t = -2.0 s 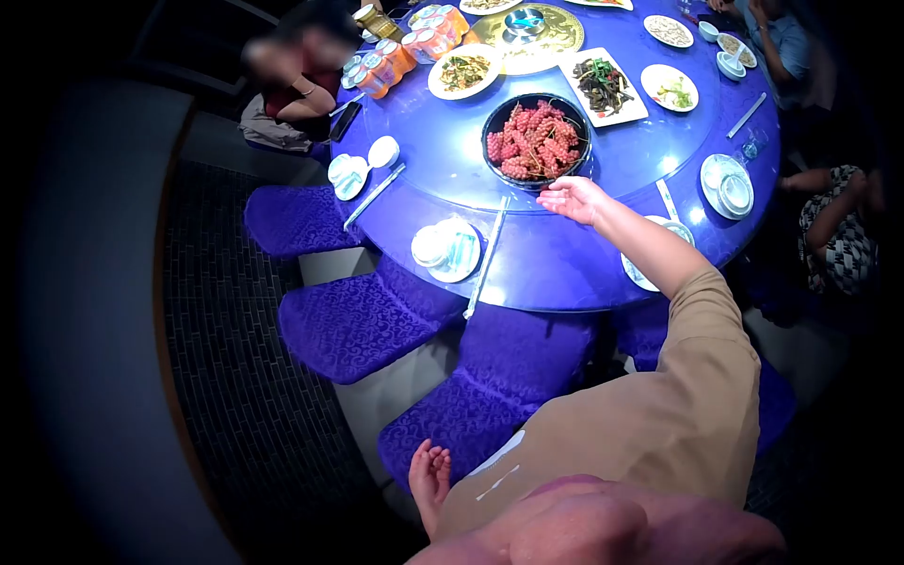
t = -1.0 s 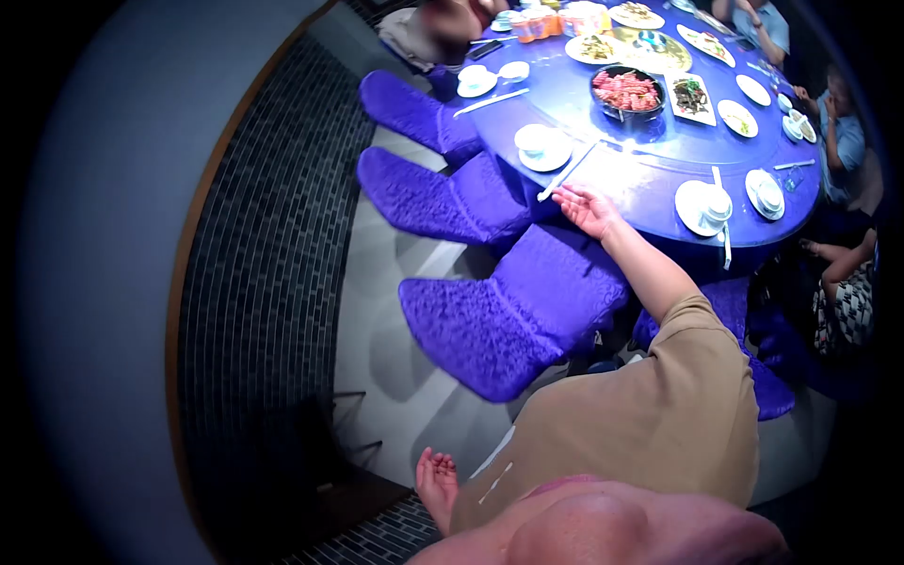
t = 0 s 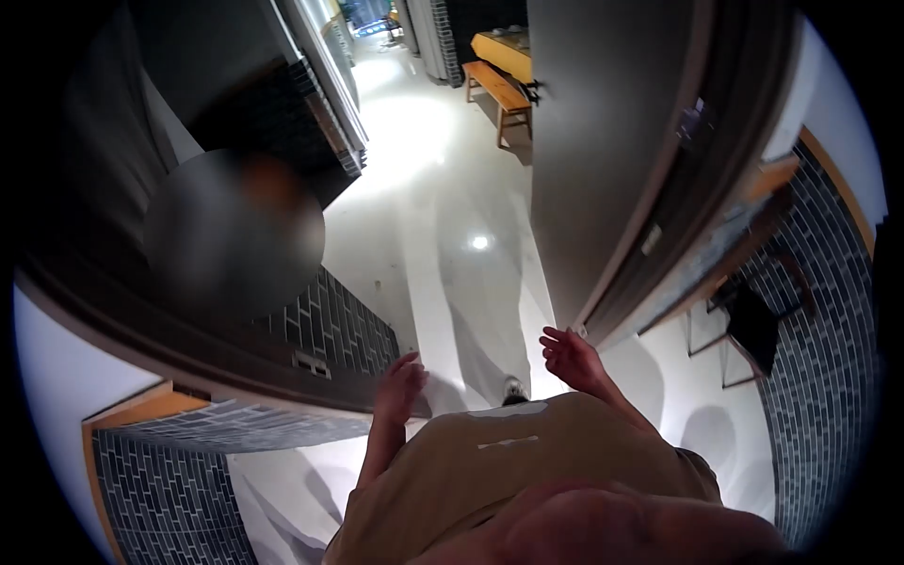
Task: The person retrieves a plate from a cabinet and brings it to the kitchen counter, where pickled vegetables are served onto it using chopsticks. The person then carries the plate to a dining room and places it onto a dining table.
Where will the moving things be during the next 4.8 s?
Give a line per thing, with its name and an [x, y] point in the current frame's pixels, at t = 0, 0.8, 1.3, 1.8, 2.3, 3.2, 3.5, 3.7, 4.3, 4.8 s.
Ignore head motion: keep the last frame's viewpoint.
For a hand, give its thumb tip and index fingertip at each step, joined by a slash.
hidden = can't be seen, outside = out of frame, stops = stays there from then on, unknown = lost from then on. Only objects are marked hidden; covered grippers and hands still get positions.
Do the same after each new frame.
left hand: [408, 365]/[416, 358] [357, 183]/[361, 184] [373, 94]/[379, 94] [341, 78]/[349, 78] [345, 31]/[350, 34] [339, 17]/[344, 15] [346, 17]/[351, 16] [347, 16]/[352, 14] [346, 15]/[350, 15] [351, 8]/[353, 8]
right hand: [570, 330]/[548, 332] [516, 192]/[513, 196] [502, 123]/[500, 126] [400, 57]/[396, 60] [440, 17]/[441, 18] [386, 2]/[383, 3] [388, 2]/[385, 2] [387, 3]/[384, 5] [372, 5]/[368, 7] [373, 6]/[370, 7]

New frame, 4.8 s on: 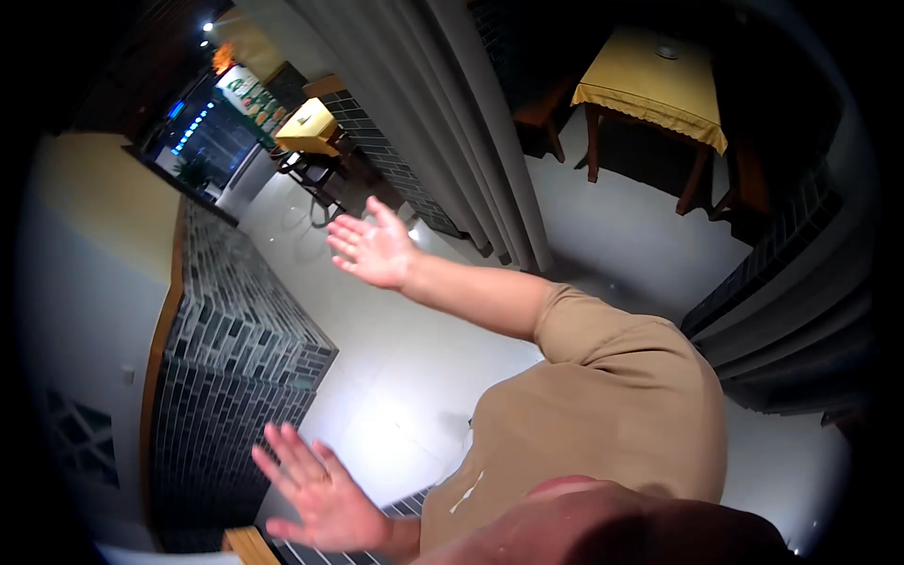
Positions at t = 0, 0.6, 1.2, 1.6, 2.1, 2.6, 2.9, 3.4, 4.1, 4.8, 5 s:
left hand: [265, 524]/[256, 446] [182, 291]/[190, 271] [177, 212]/[184, 200] [187, 212]/[192, 204] [217, 175]/[217, 175] [212, 177]/[213, 178] [211, 169]/[214, 168] [219, 159]/[219, 157] [210, 154]/[213, 153] [203, 165]/[201, 166] [198, 167]/[198, 167]

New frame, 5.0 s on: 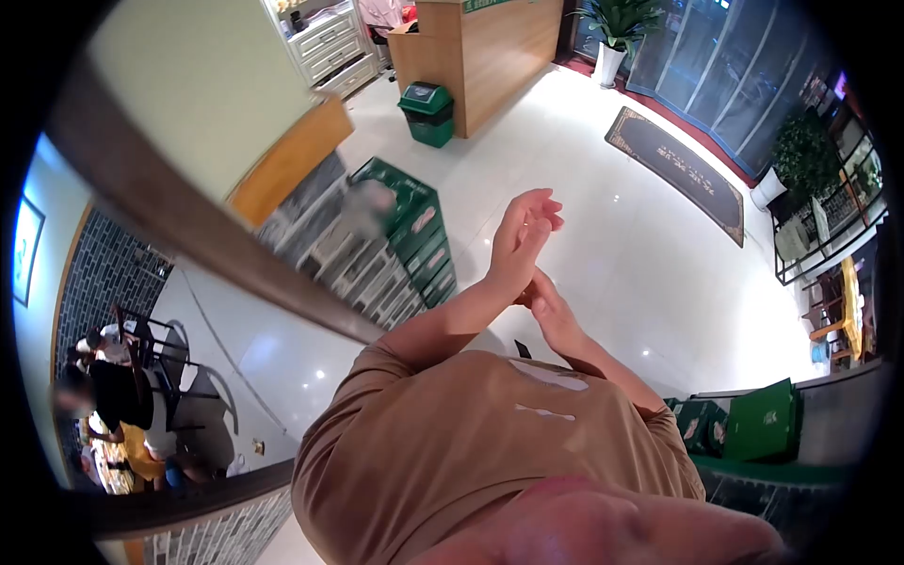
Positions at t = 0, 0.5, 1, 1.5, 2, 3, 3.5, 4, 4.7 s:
left hand: [548, 223]/[549, 195] [508, 61]/[508, 58] [405, 54]/[401, 52] [366, 36]/[365, 36] [326, 29]/[328, 30] [324, 15]/[327, 17] [328, 10]/[330, 16] outside outside
right hand: [539, 301]/[521, 261] [531, 87]/[509, 92] [426, 55]/[410, 61] [377, 35]/[363, 29] [334, 21]/[327, 17] [362, 17]/[361, 18] [372, 11]/[373, 13] [368, 9]/[369, 10] [376, 11]/[376, 13]

